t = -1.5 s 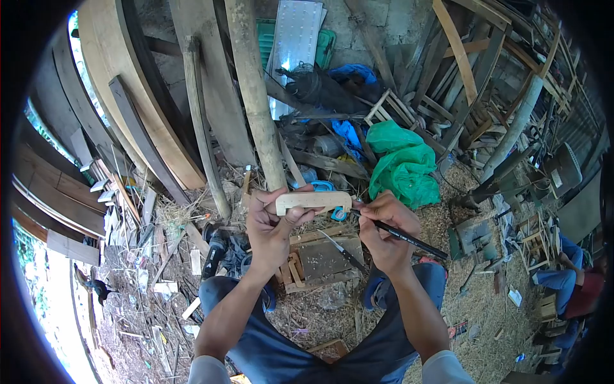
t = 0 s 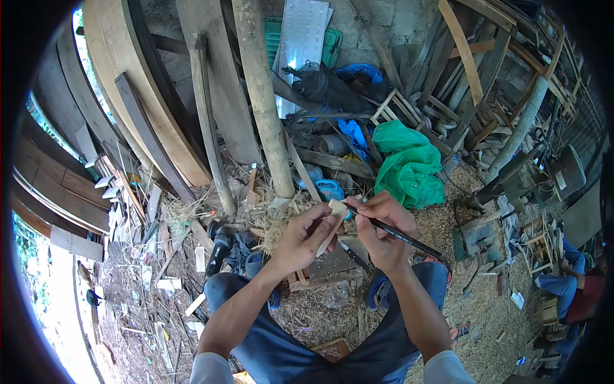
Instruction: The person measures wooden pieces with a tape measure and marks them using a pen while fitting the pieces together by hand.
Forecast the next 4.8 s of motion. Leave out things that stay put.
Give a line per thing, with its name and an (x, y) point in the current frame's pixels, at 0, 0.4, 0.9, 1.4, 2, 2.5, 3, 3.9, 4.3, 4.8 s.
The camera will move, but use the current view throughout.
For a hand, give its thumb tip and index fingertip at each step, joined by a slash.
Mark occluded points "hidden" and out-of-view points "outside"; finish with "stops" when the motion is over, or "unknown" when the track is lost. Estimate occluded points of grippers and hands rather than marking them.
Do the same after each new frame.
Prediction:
pale wooden handle: (331, 227) (328, 228) (326, 229) (327, 229) (328, 228) (321, 213) (312, 212) (318, 259) (321, 261) (313, 262)
black pen: (393, 231) (383, 236) (381, 236) (381, 236) (382, 236) (401, 207) (348, 225) (341, 243) (335, 249) (333, 260)
left hand: (332, 218)/(339, 221) (332, 221)/(337, 227) (332, 221)/(334, 230) (332, 220)/(334, 229) (333, 220)/(335, 230) (318, 204)/(330, 197) (300, 205)/(303, 195) (310, 265)/(308, 253) (311, 256)/(306, 248) (287, 270)/(291, 264)
right hand: (358, 217)/(364, 213) (346, 222)/(353, 216) (343, 222)/(349, 217) (344, 222)/(349, 216) (345, 222)/(351, 216) (376, 189)/(367, 201) (337, 222)/(334, 222) (343, 252)/(345, 247) (339, 257)/(339, 250) (308, 283)/(308, 275)

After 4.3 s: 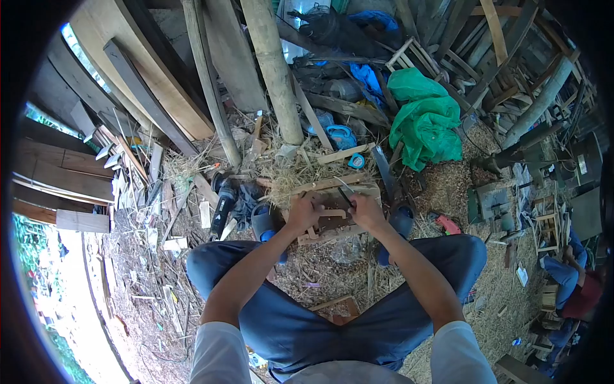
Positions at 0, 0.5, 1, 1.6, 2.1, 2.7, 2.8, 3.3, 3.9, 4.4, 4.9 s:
pale wooden handle: (332, 213) (323, 215) (323, 215) (323, 215) (323, 215) (323, 215) (324, 214) (328, 213) (315, 199) (312, 179) (324, 204)
tan wooden handle: (304, 226) (304, 226) (299, 224) (294, 210) (308, 196) (322, 207) (322, 213) (326, 207) (329, 180) (319, 167) (347, 195)
black pen: (347, 200) (345, 212) stops
left hand: (321, 208)/(316, 199) (296, 223)/(299, 215) (299, 232)/(300, 223) (298, 195)/(303, 197) (306, 185)/(306, 182) (312, 206)/(311, 203) (313, 209)/(310, 207) (314, 210)/(308, 204) (306, 188)/(308, 187) (303, 163)/(303, 151) (324, 194)/(321, 187)
right hand: (351, 209)/(351, 202) (317, 237)/(318, 228) (313, 243)/(318, 236) (308, 212)/(312, 202) (322, 204)/(323, 200) (344, 204)/(341, 200) (344, 208)/(341, 204) (346, 206)/(343, 204) (348, 190)/(347, 180) (345, 190)/(343, 169) (355, 203)/(356, 197)

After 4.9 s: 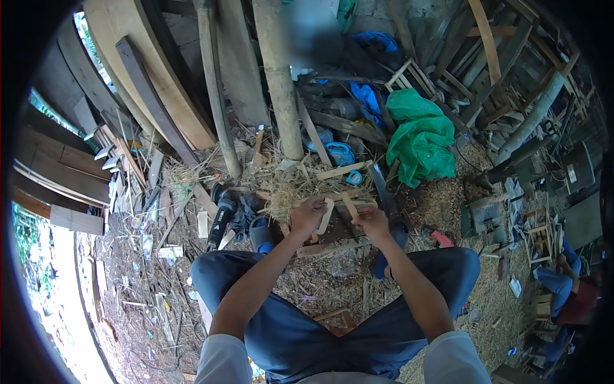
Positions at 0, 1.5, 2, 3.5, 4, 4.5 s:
pale wooden handle: (326, 216) (334, 223) (327, 217) (337, 192) (347, 158) (355, 162)
tan wooden handle: (350, 206) (348, 209) (333, 208) (339, 193) (358, 163) (370, 169)
black pen: (344, 224) (354, 211) (351, 210) (362, 190) (400, 163) (412, 165)
left hand: (326, 207)/(323, 200) (333, 226)/(332, 214) (328, 204)/(331, 201) (337, 191)/(329, 186) (355, 169)/(354, 174) (363, 176)/(362, 174)
right hand: (355, 216)/(356, 210) (353, 225)/(360, 221) (341, 221)/(342, 223) (349, 203)/(353, 193) (375, 179)/(377, 168) (385, 175)/(383, 165)

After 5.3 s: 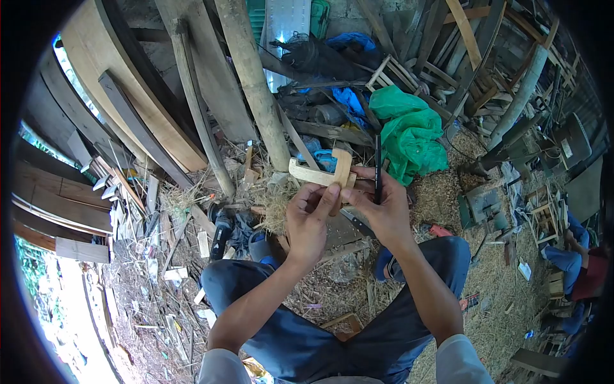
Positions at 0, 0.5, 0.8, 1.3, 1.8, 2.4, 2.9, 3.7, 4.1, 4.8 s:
pale wooden handle: (319, 177) (329, 191) (320, 196) (324, 184) (326, 186) (334, 189) (335, 188) (324, 178) (332, 180) (331, 184)
tan wooden handle: (341, 178) (347, 186) (334, 194) (322, 183) (324, 185) (335, 197) (335, 196) (325, 184) (329, 188) (325, 192)
black pen: (378, 170) (376, 176) (358, 182) (372, 184) (374, 189) (401, 186) (393, 213) (406, 193) (392, 203) (386, 221)
left hand: (334, 188)/(335, 187) (316, 182)/(300, 193) (337, 206)/(333, 188) (326, 190)/(327, 185) (328, 194)/(327, 184) (332, 198)/(331, 193) (332, 200)/(329, 195) (322, 188)/(320, 183) (328, 194)/(327, 183) (325, 196)/(326, 189)
right hand: (348, 190)/(352, 171) (350, 193)/(353, 173) (345, 203)/(350, 181) (343, 204)/(348, 182) (345, 206)/(349, 175) (389, 182)/(378, 184) (359, 203)/(365, 196) (380, 178)/(373, 178) (345, 200)/(354, 186) (341, 209)/(352, 175)

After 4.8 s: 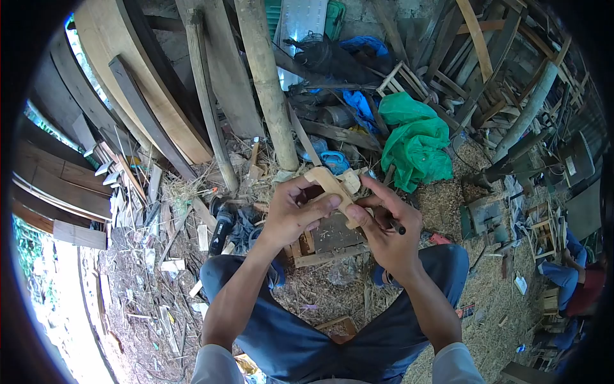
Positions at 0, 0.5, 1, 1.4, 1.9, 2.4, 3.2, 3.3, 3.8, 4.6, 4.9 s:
pale wooden handle: (343, 185) (343, 184) (343, 184) (343, 184) (347, 187) (346, 186) (308, 163) (319, 169) (340, 181) stops
tan wooden handle: (337, 193) (337, 192) (337, 192) (337, 193) (339, 196) (340, 195) (306, 172) (316, 178) (334, 190) (339, 181) (332, 184)
black pen: (395, 226) (396, 225) (396, 223) (394, 223) (419, 225) (393, 225) (404, 217) (407, 217) (382, 230) (387, 191) (379, 196)
left hand: (337, 197)/(337, 190) (338, 197)/(338, 188) (338, 198)/(337, 188) (337, 199)/(335, 187) (340, 201)/(338, 187) (340, 203)/(339, 187) (305, 176)/(304, 167) (313, 183)/(313, 174) (332, 197)/(329, 186) (327, 192)/(332, 178) (327, 197)/(335, 175)
right hand: (351, 211)/(365, 178) (351, 211)/(365, 177) (352, 210)/(364, 176) (367, 199)/(370, 175) (402, 207)/(382, 205) (360, 209)/(366, 197) (369, 196)/(374, 197) (375, 192)/(376, 189) (360, 213)/(360, 199) (354, 200)/(357, 194) (349, 204)/(351, 198)

